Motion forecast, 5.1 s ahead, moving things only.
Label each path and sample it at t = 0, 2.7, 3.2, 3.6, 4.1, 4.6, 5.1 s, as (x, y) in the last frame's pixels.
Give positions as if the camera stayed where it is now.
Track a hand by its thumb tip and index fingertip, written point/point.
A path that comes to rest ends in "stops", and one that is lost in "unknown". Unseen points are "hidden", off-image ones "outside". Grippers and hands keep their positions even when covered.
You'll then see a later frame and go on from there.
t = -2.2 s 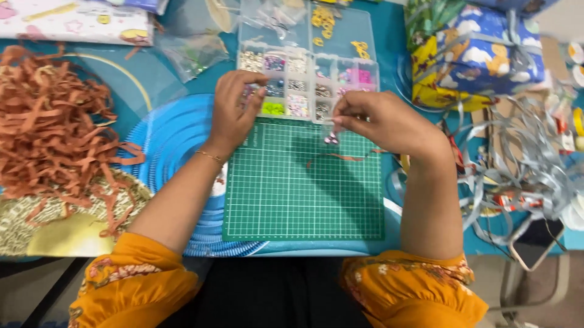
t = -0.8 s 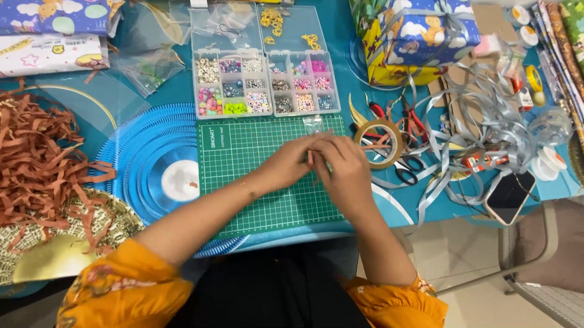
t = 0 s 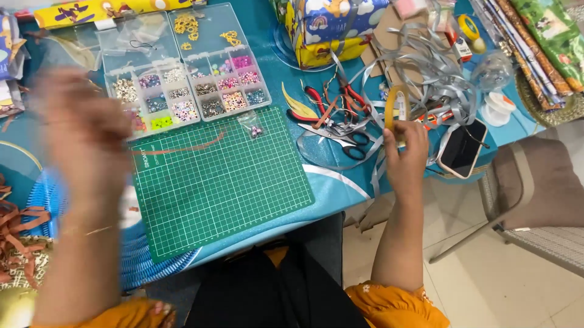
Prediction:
roll of brownish clear tape: (397, 112) (381, 122) stops
thin cream paper strip: (370, 105) (283, 123) (201, 220) (155, 206) (23, 203) outside outside
left hand: (61, 78)/(82, 79) outside (224, 202)/(228, 155) (155, 196)/(170, 198) outside (99, 103)/(89, 97) (123, 58)/(125, 57)
right hand: (387, 129)/(391, 127) (294, 116)/(294, 120) (214, 182)/(212, 179) (154, 180)/(150, 184) (223, 149)/(209, 130) (229, 175)/(213, 159) (256, 182)/(245, 166)

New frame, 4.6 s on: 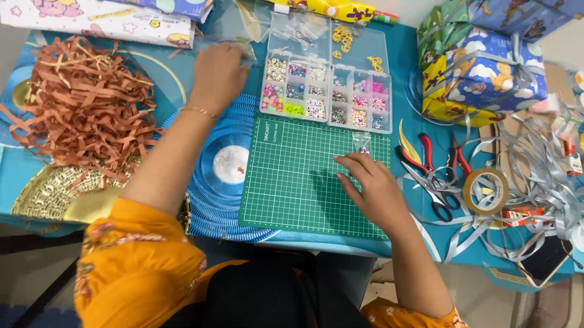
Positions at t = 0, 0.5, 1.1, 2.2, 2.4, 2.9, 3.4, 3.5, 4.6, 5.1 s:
left hand: (247, 65)/(242, 57) (272, 35)/(274, 35) outside/(275, 2) (316, 141)/(310, 139) (315, 141)/(314, 139) (313, 141)/(309, 141) (314, 146)/(308, 145) (318, 148)/(311, 136) (319, 151)/(323, 126) (319, 150)/(322, 129)
right hand: (340, 176)/(335, 157) (358, 194)/(355, 175) (354, 189)/(352, 172) (317, 143)/(318, 145) (316, 145)/(319, 148) (317, 145)/(314, 139) (324, 141)/(324, 142) (327, 139)/(326, 142) (319, 144)/(313, 141) (316, 145)/(317, 140)

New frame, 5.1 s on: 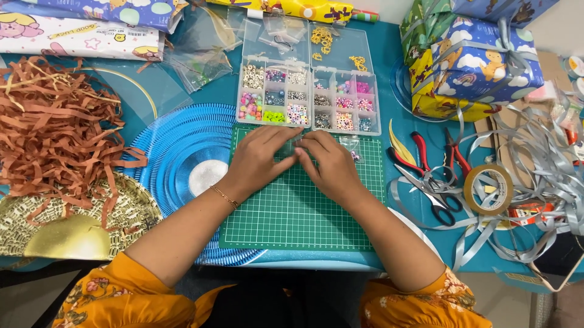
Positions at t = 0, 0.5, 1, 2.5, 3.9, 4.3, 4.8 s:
small clear zip bag for pastel beads: (292, 146) (294, 144) (295, 148) (298, 153) (281, 131) stops
left hand: (301, 155)/(302, 131) (301, 153)/(300, 131) (306, 157)/(304, 136) (308, 164)/(307, 141) (293, 140)/(284, 115) stops
right hand: (297, 150)/(297, 144) (309, 138)/(306, 132) (354, 86)/(352, 83) (338, 83)/(340, 81) (303, 130)/(292, 122) (303, 131)/(293, 120) (352, 86)/(339, 81)

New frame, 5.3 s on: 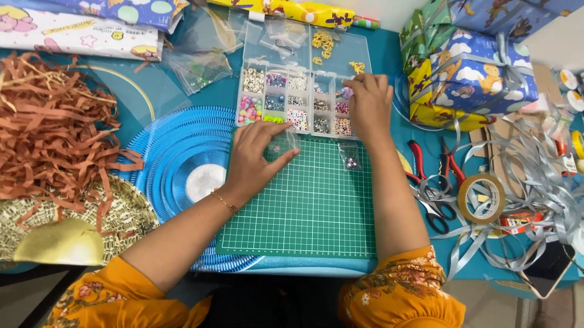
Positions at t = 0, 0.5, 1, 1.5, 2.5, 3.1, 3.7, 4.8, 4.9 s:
small clear zip bag for pastel beads: (284, 143) (284, 142) (284, 143) (285, 145) (280, 137) (211, 95) (223, 99) stops
left hand: (297, 151)/(290, 125) (297, 151)/(290, 124) (297, 150)/(292, 125) (297, 151)/(292, 126) (295, 146)/(286, 121) (222, 95)/(213, 80) (237, 97)/(218, 78) stops
right hand: (355, 95)/(345, 89) (345, 99)/(337, 83) (343, 98)/(334, 92) (342, 100)/(337, 93) (303, 114)/(302, 109) (321, 92)/(317, 90) (265, 125)/(259, 116) (265, 110)/(256, 110) (268, 107)/(259, 107)

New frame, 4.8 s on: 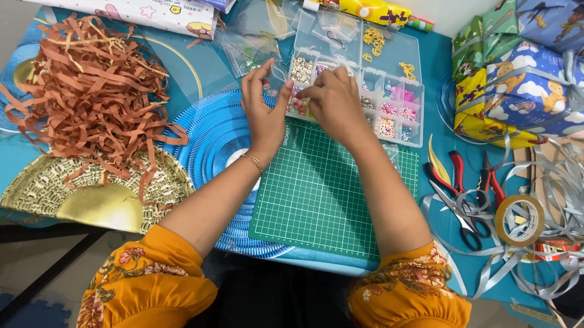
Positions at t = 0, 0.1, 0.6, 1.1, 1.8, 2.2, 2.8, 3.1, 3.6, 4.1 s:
right hand: (312, 101)/(304, 100) (316, 99)/(307, 98) (322, 91)/(313, 89) (317, 96)/(305, 97) (301, 99)/(302, 98) (302, 101)/(302, 97) (306, 96)/(300, 99) (299, 107)/(298, 100) (314, 95)/(304, 92) (313, 98)/(306, 106)

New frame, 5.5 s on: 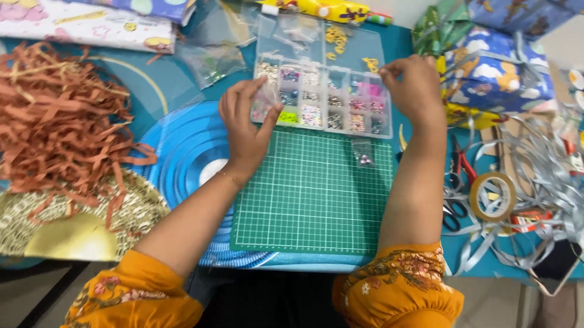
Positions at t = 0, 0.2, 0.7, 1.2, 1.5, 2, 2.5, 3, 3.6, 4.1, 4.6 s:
small clear zip bag for pastel beads: (265, 100) (274, 106) (272, 104) (270, 104) (271, 104) (271, 105) (273, 106) (283, 108) (282, 112) (294, 122) (301, 133)
left hand: (278, 103)/(263, 79) (290, 111)/(277, 86) (288, 113)/(275, 90) (284, 112)/(271, 89) (285, 113)/(272, 89) (286, 114)/(273, 90) (290, 115)/(278, 91) (294, 116)/(282, 92) (297, 118)/(285, 93) (295, 116)/(291, 112) (300, 119)/(296, 121)
right hand: (379, 68)/(377, 73) (362, 77)/(371, 93) (368, 63)/(371, 89) (364, 63)/(366, 90) (356, 68)/(369, 87) (362, 75)/(367, 84) (356, 91)/(359, 88) (328, 79)/(334, 74) (296, 106)/(294, 100) (301, 117)/(302, 114) (309, 124)/(311, 123)

